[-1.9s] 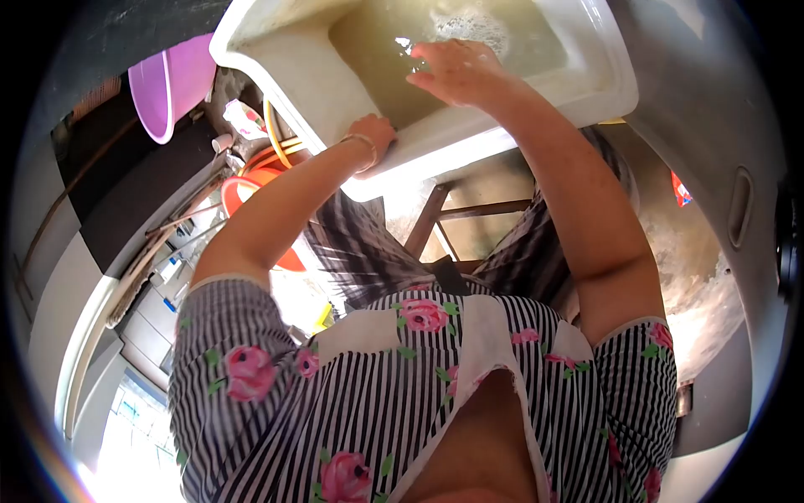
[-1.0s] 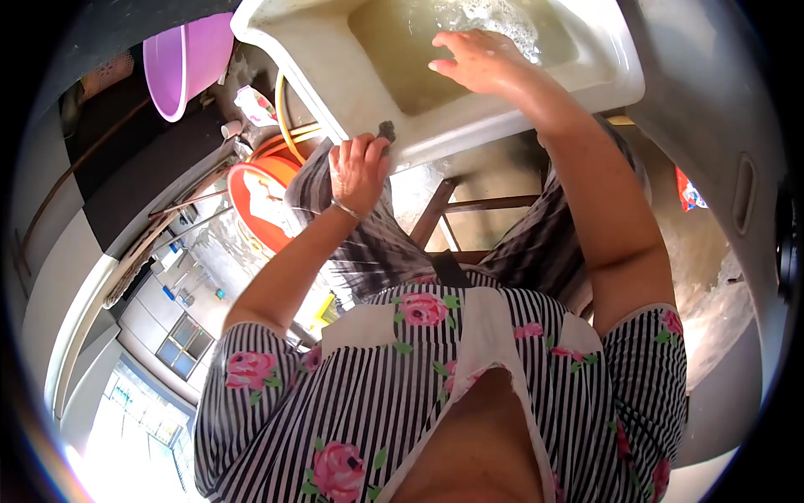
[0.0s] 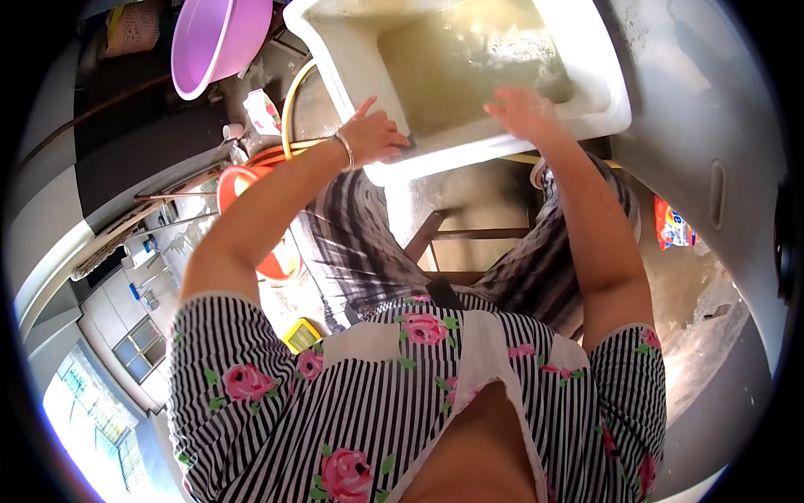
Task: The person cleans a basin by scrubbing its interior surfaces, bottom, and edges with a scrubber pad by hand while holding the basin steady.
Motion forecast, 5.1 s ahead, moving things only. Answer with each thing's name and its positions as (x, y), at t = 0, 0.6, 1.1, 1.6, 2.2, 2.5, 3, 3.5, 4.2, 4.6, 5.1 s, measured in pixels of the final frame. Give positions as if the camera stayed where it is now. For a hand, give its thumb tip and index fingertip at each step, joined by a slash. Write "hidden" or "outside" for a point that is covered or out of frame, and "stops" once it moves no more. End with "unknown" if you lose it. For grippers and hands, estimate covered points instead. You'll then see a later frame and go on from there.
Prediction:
gray steel wool scrubber: (407, 143) (401, 137) (390, 140) (453, 125) (527, 113) (560, 110) (533, 114) (542, 108) (592, 114) (576, 112) (580, 118)
left hand: (394, 150)/(402, 146) (389, 132)/(398, 129) (379, 134)/(393, 135) (402, 150)/(410, 145) (497, 126)/(494, 121) (562, 118)/(559, 107) (534, 122)/(533, 117) (536, 117)/(533, 111) (593, 120)/(590, 117) (572, 112)/(568, 109) (577, 128)/(583, 116)
right hand: (489, 103)/(502, 97) (485, 108)/(496, 99) (475, 109)/(487, 100) (476, 109)/(486, 97) (466, 108)/(474, 97) (483, 79)/(490, 69) (619, 25)/(619, 20) (590, 16)/(590, 12) (621, 18)/(617, 16) (608, 16)/(605, 13) (575, 17)/(571, 15)

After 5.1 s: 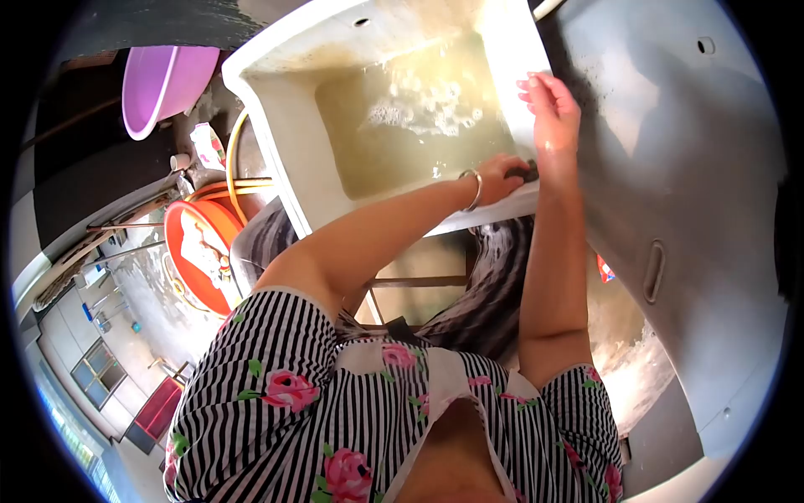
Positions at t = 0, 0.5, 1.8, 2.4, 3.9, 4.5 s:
gray steel wool scrubber: (523, 172) (444, 138) (481, 14) outside outside outside
left hand: (519, 182)/(526, 170) (433, 113)/(450, 119) (307, 121)/(259, 90) (303, 121)/(259, 90) (306, 123)/(261, 90) (367, 43)/(399, 1)
right hand: (530, 79)/(526, 76) (444, 117)/(440, 119) (466, 12)/(470, 14) outside outside outside

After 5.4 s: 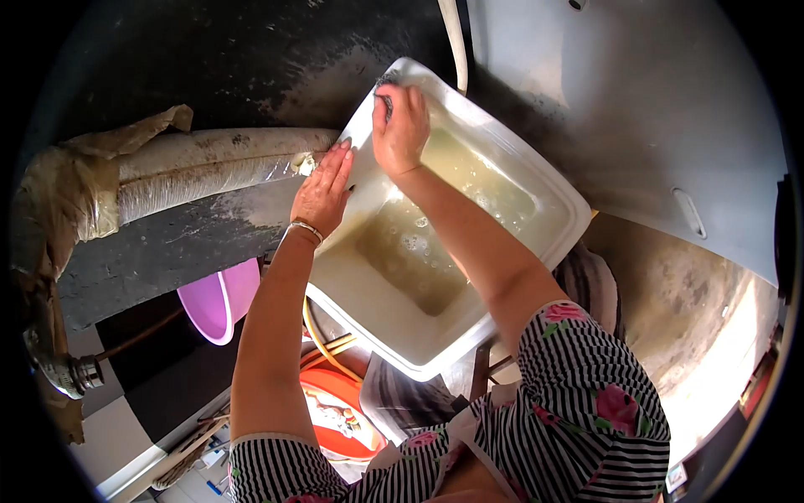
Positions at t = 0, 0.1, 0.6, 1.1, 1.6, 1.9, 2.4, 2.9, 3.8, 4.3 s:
gray steel wool scrubber: (386, 89) (376, 84) (407, 47) (445, 61) (420, 107) (426, 112) (430, 125) (435, 124) (427, 150) (416, 102)
right hand: (376, 104)/(379, 94) (375, 105)/(373, 86) (410, 61)/(410, 57) (441, 85)/(445, 67) (408, 113)/(417, 108) (417, 117)/(422, 117) (421, 128)/(420, 134) (423, 126)/(425, 128) (429, 152)/(433, 149) (404, 110)/(411, 103)

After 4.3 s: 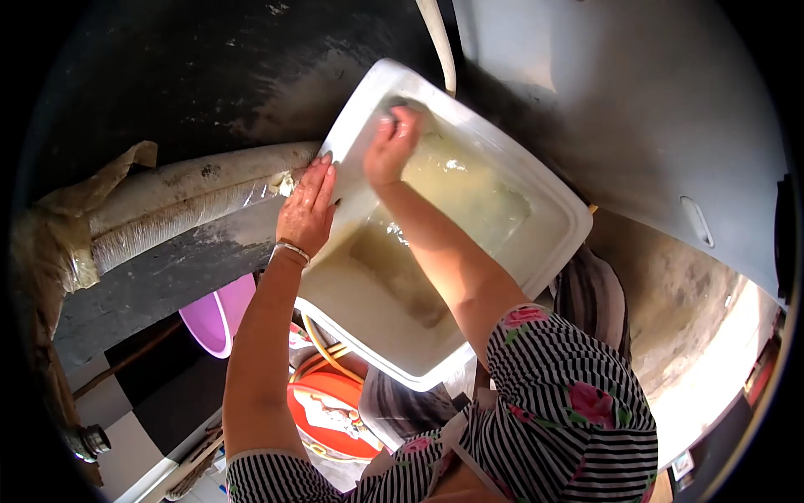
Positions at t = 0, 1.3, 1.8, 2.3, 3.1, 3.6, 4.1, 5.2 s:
gray steel wool scrubber: (400, 108) (372, 168) (372, 213) (406, 152) hidden hidden hidden hidden
left hand: (329, 206)/(333, 166) (328, 205)/(333, 165) (329, 206)/(333, 165) (328, 206)/(333, 165) (355, 247)/(343, 209) (381, 317)/(373, 301) (378, 321)/(371, 305) (374, 324)/(367, 309)
right hand: (387, 118)/(393, 109) (367, 176)/(372, 167) (379, 197)/(378, 193) (403, 160)/(406, 152) (423, 124)/(423, 121) (454, 123)/(455, 119) (459, 131)/(458, 127) (423, 109)/(424, 105)

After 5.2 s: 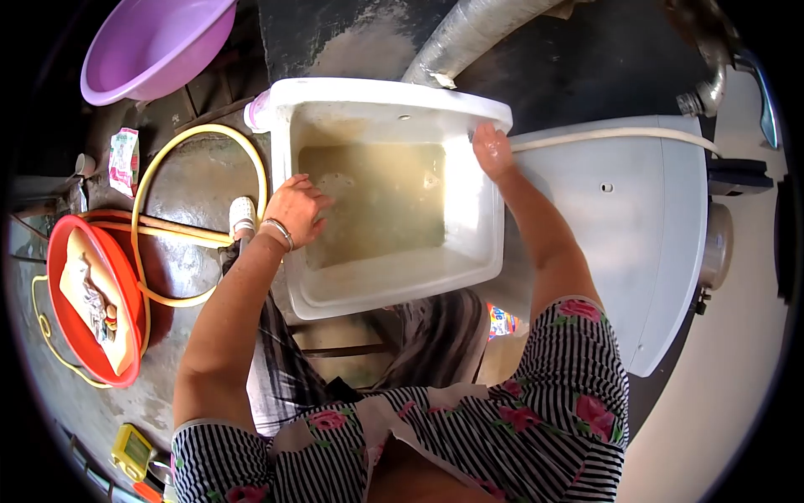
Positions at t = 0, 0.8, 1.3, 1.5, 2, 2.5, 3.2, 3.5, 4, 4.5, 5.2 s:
gray steel wool scrubber: hidden hidden hidden (422, 191) (359, 135) (367, 142) (409, 119) (394, 117) (365, 114) (303, 123) (305, 112)
right hand: (481, 143)/(481, 142) (436, 180)/(438, 178) (436, 173)/(438, 172) (419, 194)/(421, 191) (368, 141)/(362, 139) (374, 137)/(385, 140) (431, 117)/(442, 116) (411, 113)/(425, 112) (369, 110)/(376, 106) (306, 122)/(305, 115) (314, 108)/(310, 99)

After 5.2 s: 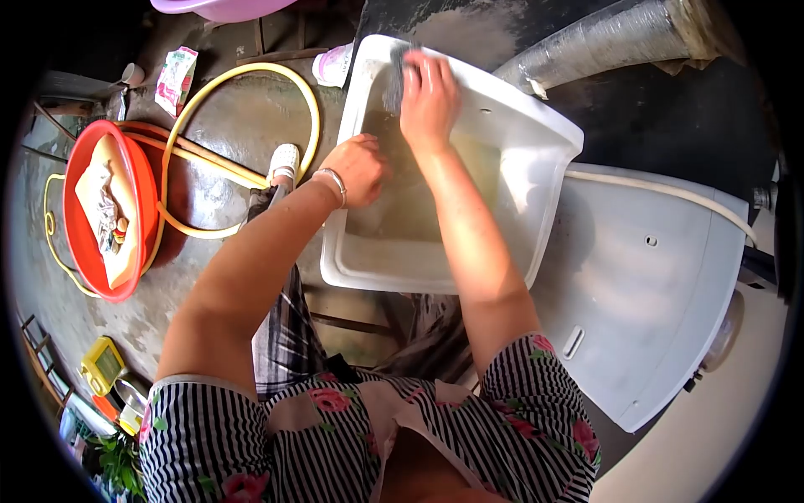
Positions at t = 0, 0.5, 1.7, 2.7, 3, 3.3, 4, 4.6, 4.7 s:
gray steel wool scrubber: (398, 73) (401, 58) (373, 113) (430, 238) (363, 126) (361, 114) (357, 243) (398, 40) (376, 37)
left hand: (372, 187)/(383, 176) (372, 188)/(382, 178) (380, 185)/(386, 181) (426, 243)/(421, 210) (351, 135)/(363, 120) (346, 128)/(357, 109) (354, 247)/(359, 236) (402, 43)/(400, 35) (384, 42)/(380, 35)
right hand: (408, 72)/(407, 61) (398, 43)/(403, 35) (379, 106)/(374, 96) (442, 262)/(450, 239) (471, 240)/(481, 226) (469, 245)/(475, 240) (469, 238)/(475, 232) (463, 243)/(473, 240) (461, 246)/(471, 242)

